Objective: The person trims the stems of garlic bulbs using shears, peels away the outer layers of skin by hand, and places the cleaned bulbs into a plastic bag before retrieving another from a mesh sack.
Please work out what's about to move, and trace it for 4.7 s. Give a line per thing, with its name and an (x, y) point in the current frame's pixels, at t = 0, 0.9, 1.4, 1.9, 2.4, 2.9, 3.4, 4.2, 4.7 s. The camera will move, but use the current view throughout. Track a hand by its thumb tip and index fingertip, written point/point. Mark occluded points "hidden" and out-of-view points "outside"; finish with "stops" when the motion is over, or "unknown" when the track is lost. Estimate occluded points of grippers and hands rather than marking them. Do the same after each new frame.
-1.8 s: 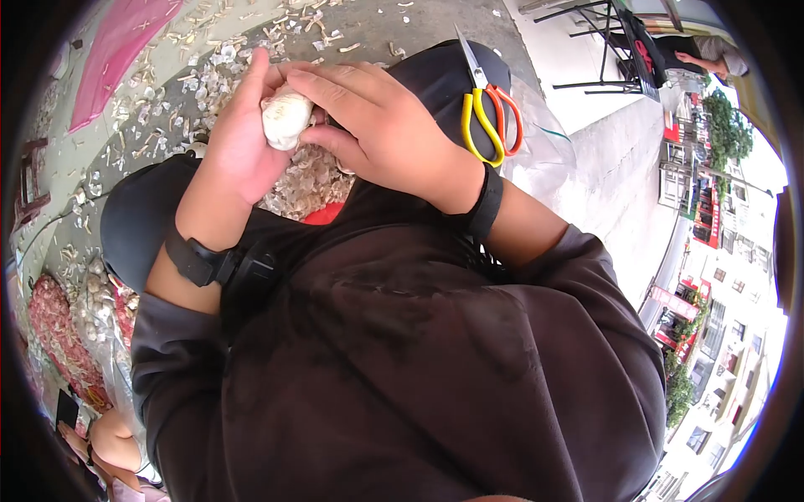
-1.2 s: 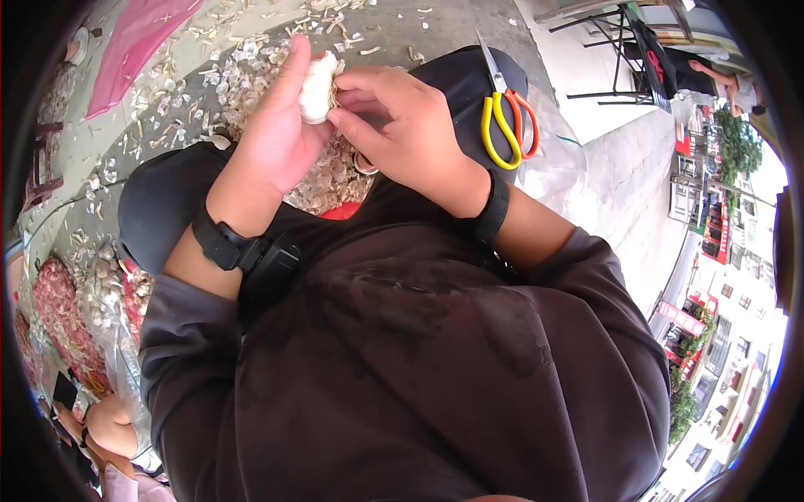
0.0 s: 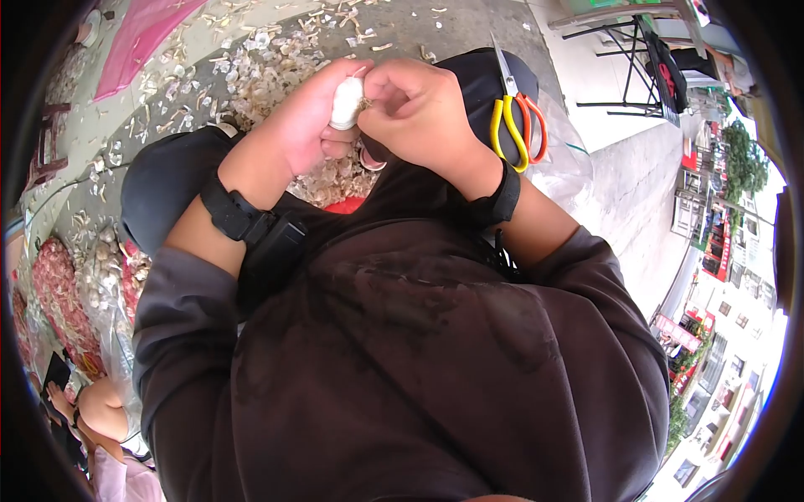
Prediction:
white garlic bulb: (348, 103) (343, 101) (337, 106) (360, 102) (357, 108) (364, 93) (385, 132) (588, 254) hidden
left hand: (364, 60)/(367, 90) (344, 54)/(361, 95) (340, 51)/(366, 87) (358, 65)/(374, 77) (371, 88)/(376, 89) (386, 87)/(374, 82) (400, 141)/(397, 112) (427, 169)/(442, 154) (356, 150)/(347, 132)
right hand: (368, 106)/(373, 96) (371, 106)/(373, 104) (430, 52)/(423, 50) (370, 104)/(375, 68) (379, 91)/(373, 77) (387, 116)/(386, 83) (422, 111)/(417, 84) (588, 277)/(571, 261) (537, 211)/(542, 177)

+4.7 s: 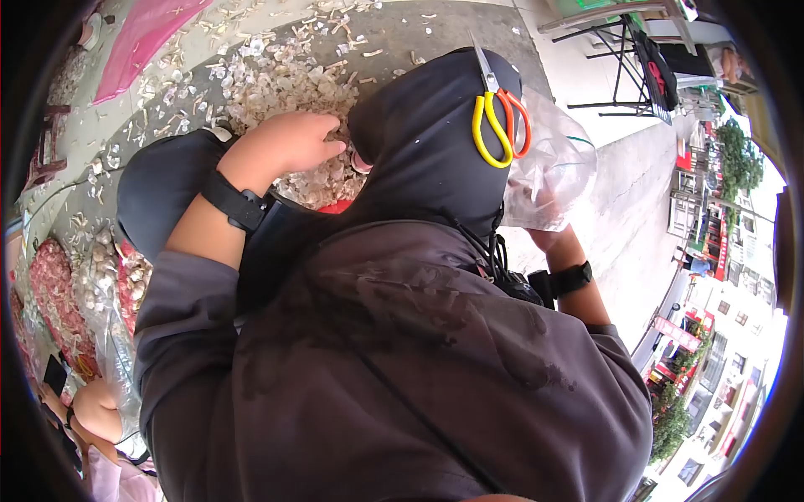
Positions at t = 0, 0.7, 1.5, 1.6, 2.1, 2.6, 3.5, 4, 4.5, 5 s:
white garlic bulb: hidden hidden hidden hidden hidden hidden (175, 255) hidden (271, 13) (239, 18)
yellow and orange shears: (494, 104) (494, 104) (481, 118) (487, 113) (486, 106) (484, 100) (496, 105) (418, 15) (351, 73) (329, 75)
left hand: (342, 145)/(333, 129) (343, 146)/(338, 122) (207, 284)/(209, 284) (228, 289)/(225, 286) (204, 236)/(193, 246) (206, 240)/(192, 247) (169, 250)/(170, 254) unknown
right hand: (525, 205)/(529, 173) (582, 145)/(571, 133) (471, 122)/(466, 95) (481, 121)/(479, 97) (482, 115)/(480, 89) (478, 108)/(479, 85) (479, 116)/(497, 87) (391, 91)/outside (343, 129)/(349, 33) (332, 126)/(331, 34)

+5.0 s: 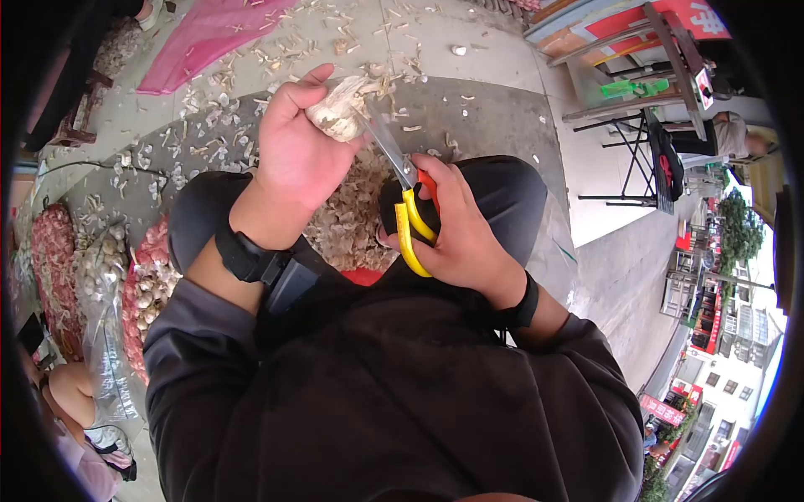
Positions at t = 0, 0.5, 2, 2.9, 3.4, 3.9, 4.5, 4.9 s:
white garlic bulb: (338, 112) (336, 117) (352, 102) (411, 157) (413, 169) (412, 152) (419, 144) (410, 166)
yellow and orange shears: (412, 201) (412, 202) (518, 175) (535, 206) stops
left hand: (313, 90)/(332, 66) (310, 110)/(305, 69) (365, 109)/(352, 78) (419, 185)/(430, 124) (408, 185)/(442, 125) (419, 172)/(425, 117) (410, 147)/(431, 115) (426, 191)/(429, 135)
right hand: (399, 238)/(418, 158) (397, 245)/(413, 168) (517, 191)/(532, 161) (422, 184)/(427, 136) (434, 176)/(434, 159) (429, 189)/(426, 178) (408, 217)/(401, 199) (437, 183)/(434, 153)

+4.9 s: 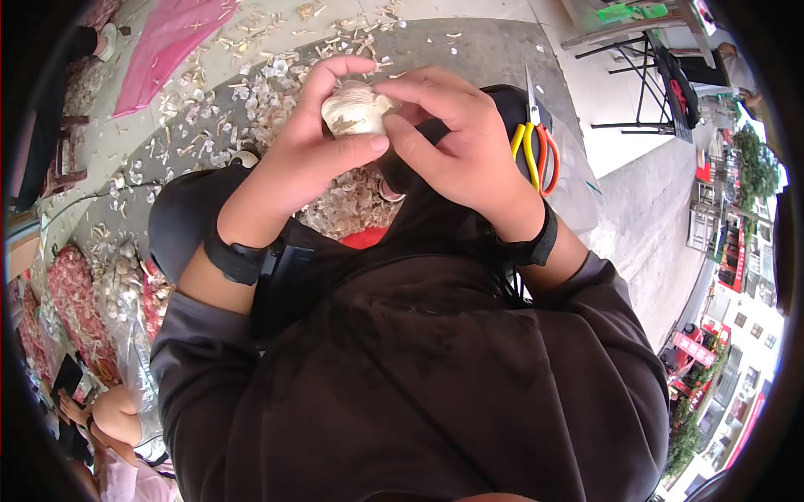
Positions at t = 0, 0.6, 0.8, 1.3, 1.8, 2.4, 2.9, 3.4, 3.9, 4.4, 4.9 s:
white garlic bulb: (357, 110) (362, 122) (366, 126) (363, 114) (353, 119) (364, 116) (366, 125) (375, 122) (373, 164) (364, 114) (369, 131)
left hand: (382, 136)/(376, 70) (388, 151)/(377, 98) (386, 157)/(382, 108) (345, 111)/(388, 87) (369, 123)/(383, 96) (389, 136)/(379, 105) (390, 147)/(383, 119) (390, 146)/(387, 122) (374, 177)/(394, 143) (368, 142)/(379, 89) (392, 161)/(392, 113)
right hand: (395, 123)/(381, 89) (392, 130)/(399, 119) (391, 134)/(403, 127) (411, 102)/(416, 98) (393, 127)/(387, 107) (404, 130)/(385, 102) (403, 133)/(399, 122) (408, 127)/(412, 122) (465, 76)/(472, 82) (398, 134)/(382, 89) (404, 109)/(403, 98)

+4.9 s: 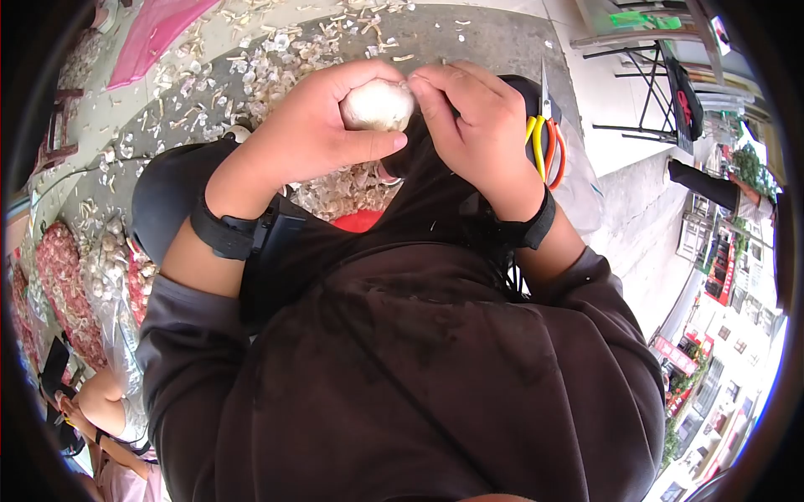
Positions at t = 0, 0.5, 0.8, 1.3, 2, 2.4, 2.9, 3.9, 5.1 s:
white garlic bulb: (378, 107) (380, 85) (384, 82) (392, 92) (395, 93) (414, 78) (418, 105) (416, 127) (426, 155)
left hand: (401, 141)/(405, 90) (375, 102)/(396, 64) (376, 98)/(392, 59) (394, 95)/(398, 66) (353, 58)/(357, 55) (402, 105)/(408, 74) (404, 129)/(380, 119) (413, 129)/(407, 109) (384, 105)/(382, 117)
right hand: (419, 86)/(419, 75) (398, 112)/(402, 63) (408, 102)/(410, 73) (443, 85)/(448, 78) (387, 121)/(405, 69) (426, 84)/(421, 66) (447, 77)/(396, 84) (441, 95)/(395, 89) (403, 194)/(388, 94)

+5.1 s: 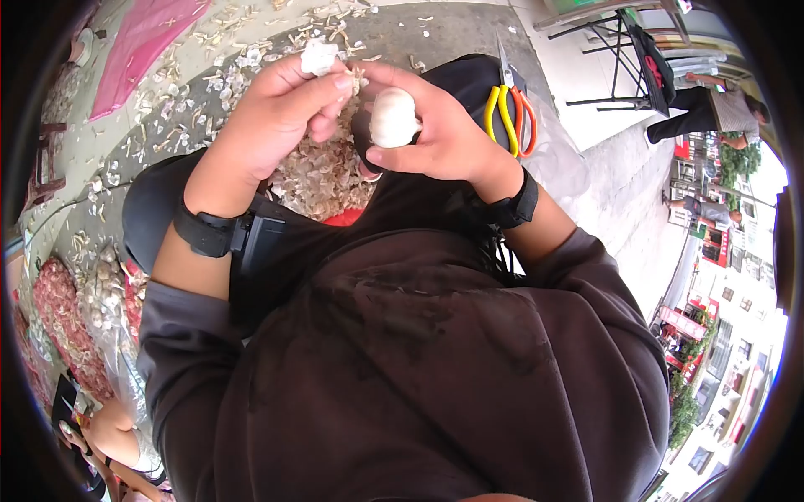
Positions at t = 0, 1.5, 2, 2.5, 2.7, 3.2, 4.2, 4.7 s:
long-stemmed garlic bulb: hidden hidden hidden hidden hidden (205, 277) (253, 41) (308, 69)
yellow and orange shears: (507, 97) (507, 97) (507, 97) (503, 103) (517, 106) (527, 112) (442, 136) (409, 112)
left hand: (348, 75)/(349, 88) (327, 119)/(323, 84) (77, 219)/(71, 214) (234, 308)/(230, 303) (211, 298)/(202, 290) (223, 287)/(208, 283) (247, 70)/outside (313, 91)/(304, 33)
right hand: (377, 158)/(352, 71) (563, 168)/(548, 159) (555, 262)/(552, 267) (488, 117)/(492, 98) (508, 120)/(504, 102) (499, 122)/(513, 97) (405, 204)/(426, 59) (387, 131)/(387, 96)

